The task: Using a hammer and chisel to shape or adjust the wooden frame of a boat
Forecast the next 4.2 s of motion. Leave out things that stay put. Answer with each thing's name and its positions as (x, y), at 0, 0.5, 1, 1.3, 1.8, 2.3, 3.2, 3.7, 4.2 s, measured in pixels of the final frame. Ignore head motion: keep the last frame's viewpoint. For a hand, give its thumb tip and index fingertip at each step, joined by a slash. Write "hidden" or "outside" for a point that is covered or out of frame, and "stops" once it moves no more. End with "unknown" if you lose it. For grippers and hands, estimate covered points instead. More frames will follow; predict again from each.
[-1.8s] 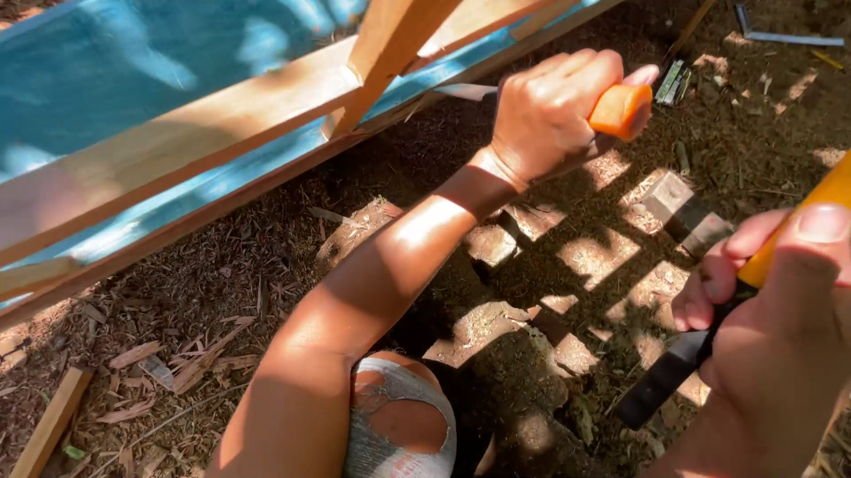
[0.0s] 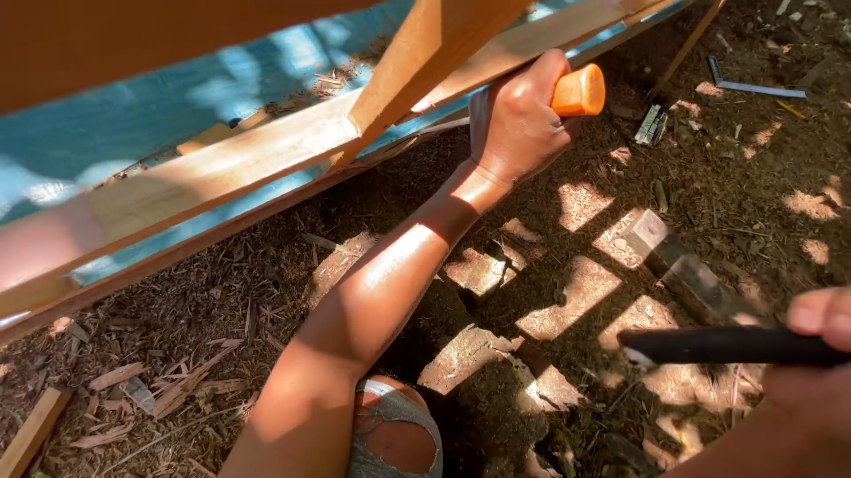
chisel with orange handle: (569, 93) (565, 101) (563, 101) (554, 188) (561, 161) (575, 139) hidden hidden hidden
claw hammer with yellow and black handle: (798, 348) (833, 308) (791, 292) (597, 226) (665, 245) (651, 306) (673, 379) (634, 333) (643, 348)
left hand: (556, 107)/(561, 92) (542, 118)/(554, 99) (547, 126)/(557, 95) (555, 183)/(556, 172) (571, 145)/(551, 149) (562, 161)/(567, 121) unknown
right hand: (819, 336)/(843, 376) outside/(835, 281) (844, 256)/(788, 282) (581, 231)/(565, 273) (643, 251)/(625, 289) (663, 268)/(649, 292) (681, 326)/(689, 339) (646, 311)/(640, 319) (657, 355)/(655, 336)

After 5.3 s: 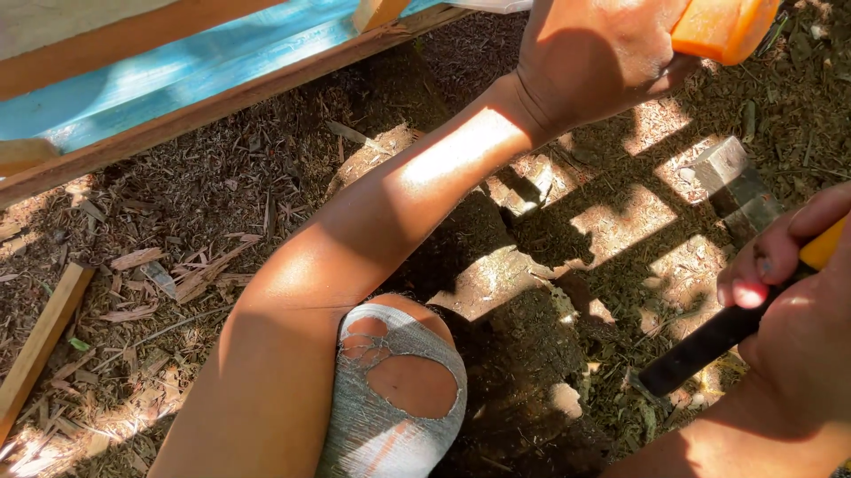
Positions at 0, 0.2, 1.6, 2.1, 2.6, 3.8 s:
chisel with orange handle: (711, 24) (711, 27) outside (669, 112) (701, 31) (683, 12)
claw hammer with yellow and black handle: (818, 252) (819, 257) (779, 244) (783, 163) (803, 271) (817, 351)
left hand: (635, 41)/(672, 20) (690, 59)/(672, 37) outside/(644, 3) (670, 81)/(665, 57) (677, 61)/(653, 23) (669, 29)/outside
right hand: (845, 199)/(801, 232) (823, 214)/(807, 232) (769, 221)/(735, 261) (741, 177)/(698, 233) (804, 230)/(799, 241) (720, 298)/(724, 373)

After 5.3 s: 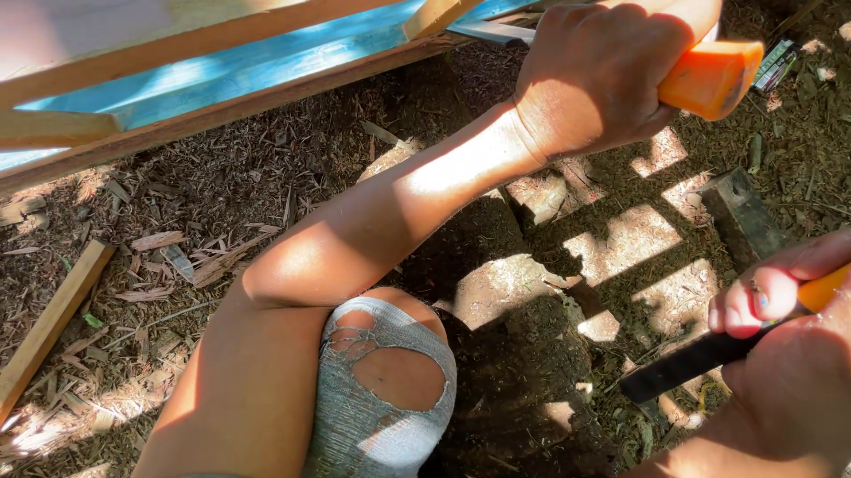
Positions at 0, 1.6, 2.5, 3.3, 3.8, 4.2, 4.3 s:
chisel with orange handle: (697, 77) (713, 47) (687, 35) (659, 77) (790, 113) outside outside
claw hammer with yellow and black handle: (814, 295) (762, 293) (704, 179) (685, 201) outside outside outside
left hand: (671, 103)/(657, 60) (687, 72)/(693, 2) (687, 70)/(660, 24) (699, 81)/(636, 83) (782, 126)/(799, 87) (743, 1)/outside (741, 10)/outside
right hand: (821, 265)/(804, 275) (772, 261)/(757, 265) (669, 194)/(641, 243) (648, 229)/(631, 257) outside outside outside

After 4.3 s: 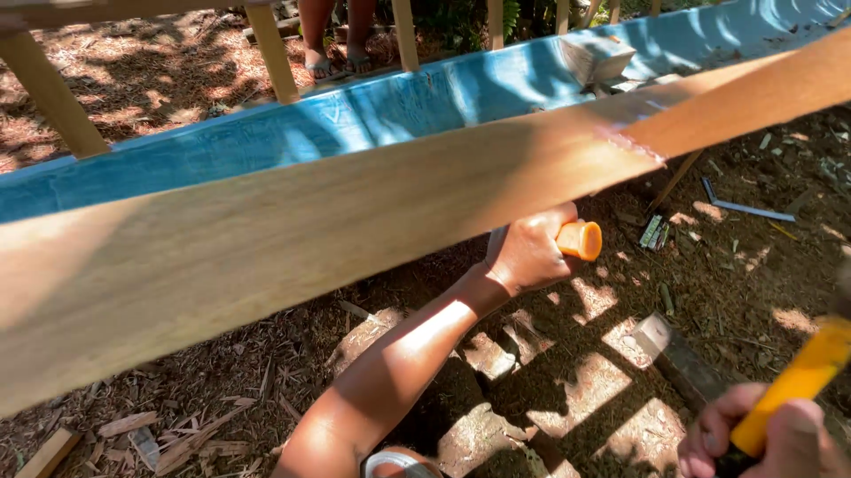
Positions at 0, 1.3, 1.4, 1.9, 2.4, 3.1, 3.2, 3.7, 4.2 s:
chisel with orange handle: (572, 239) (549, 268) (571, 270) (559, 234) (559, 237) (546, 233) (550, 278) (546, 277) (530, 249)
claw hammer with yellow and black handle: (785, 396) (698, 338) (708, 342) (680, 361) (632, 340) (585, 319) (609, 333) (670, 347) (586, 326)
left hand: (568, 245)/(569, 235) (567, 243)/(544, 262) (580, 247)/(560, 262) (562, 229)/(551, 232) (547, 242)/(551, 236) (553, 238)/(539, 239) (550, 272)/(541, 268) (558, 259)/(534, 272) (549, 244)/(530, 249)
right hand: (786, 402)/(729, 418) (691, 344)/(647, 387) (703, 355)/(657, 394) (672, 405)/(635, 386) unknown

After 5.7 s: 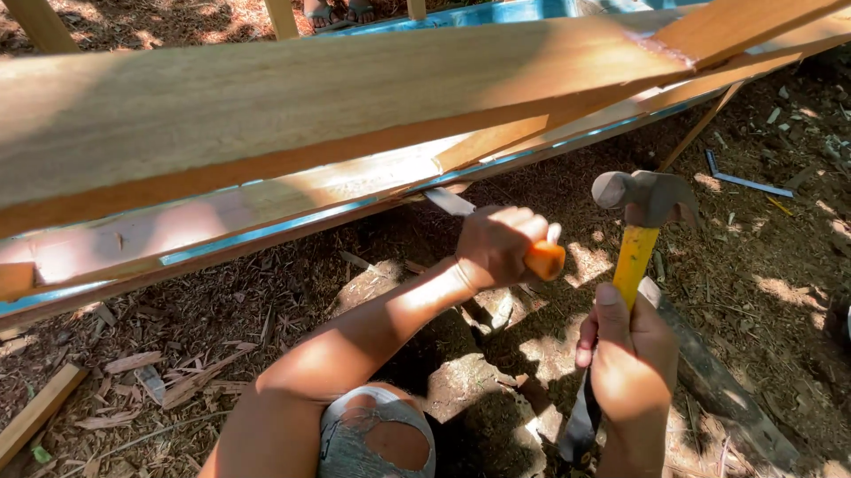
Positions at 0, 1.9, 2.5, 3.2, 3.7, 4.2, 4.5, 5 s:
chisel with orange handle: (540, 258) (520, 211) (523, 249) (514, 224) (518, 236) (508, 229) (509, 254) (523, 254)
claw hammer with yellow and black handle: (625, 281) (578, 283) (707, 328) (608, 316) (703, 379) (701, 351) (553, 298) (665, 323)
left hand: (560, 239)/(530, 250) (543, 220)/(513, 220) (527, 224)/(522, 232) (515, 227)/(504, 216) (537, 238)/(517, 221) (515, 222)/(503, 210) (521, 247)/(503, 244) (535, 247)/(521, 240)
right hand: (606, 287)/(586, 326) (561, 299)/(547, 324) (674, 338)/(647, 359) (601, 330)/(575, 342) (725, 375)/(676, 372) (726, 386)/(656, 355) (534, 316)/(534, 345) (642, 328)/(609, 365)

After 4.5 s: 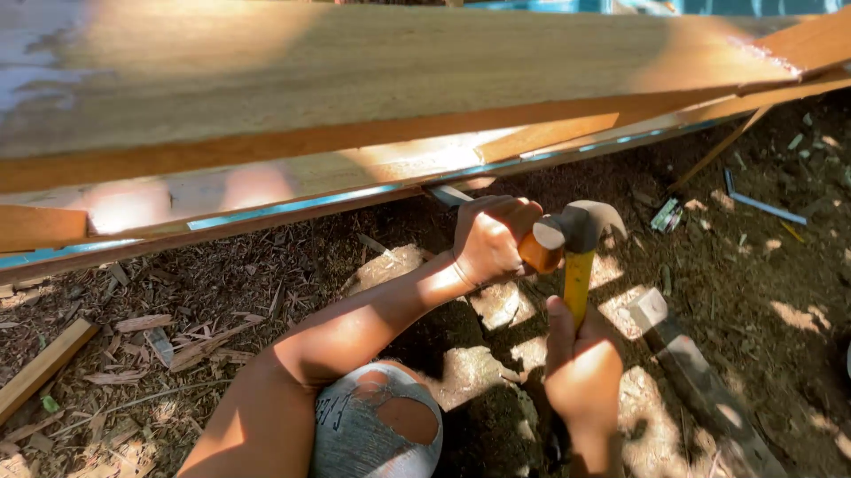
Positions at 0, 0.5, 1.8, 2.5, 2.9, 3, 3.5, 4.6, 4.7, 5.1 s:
chisel with orange handle: (533, 248) (549, 249) (545, 252) (539, 229) (521, 286) (524, 268) (515, 253) (527, 247) (526, 248) (521, 251)
claw hammer with yellow and black handle: (574, 295) (691, 327) (644, 309) (709, 386) (581, 304) (611, 307) (556, 313) (652, 341) (585, 310) (607, 349)
left hand: (547, 241)/(528, 237) (562, 242)/(549, 234) (552, 235)/(546, 237) (543, 227)/(533, 217) (542, 267)/(518, 259) (530, 255)/(516, 258) (536, 255)/(526, 239) (523, 239)/(532, 224) (531, 242)/(531, 223) (520, 242)/(526, 232)
right hand: (554, 311)/(550, 339) (667, 330)/(630, 364) (624, 319)/(600, 359) (677, 377)/(655, 382) (564, 320)/(562, 366) (588, 319)/(573, 351) (543, 315)/(538, 342) (621, 340)/(594, 357) (569, 321)/(556, 341) (579, 335)/(557, 350)

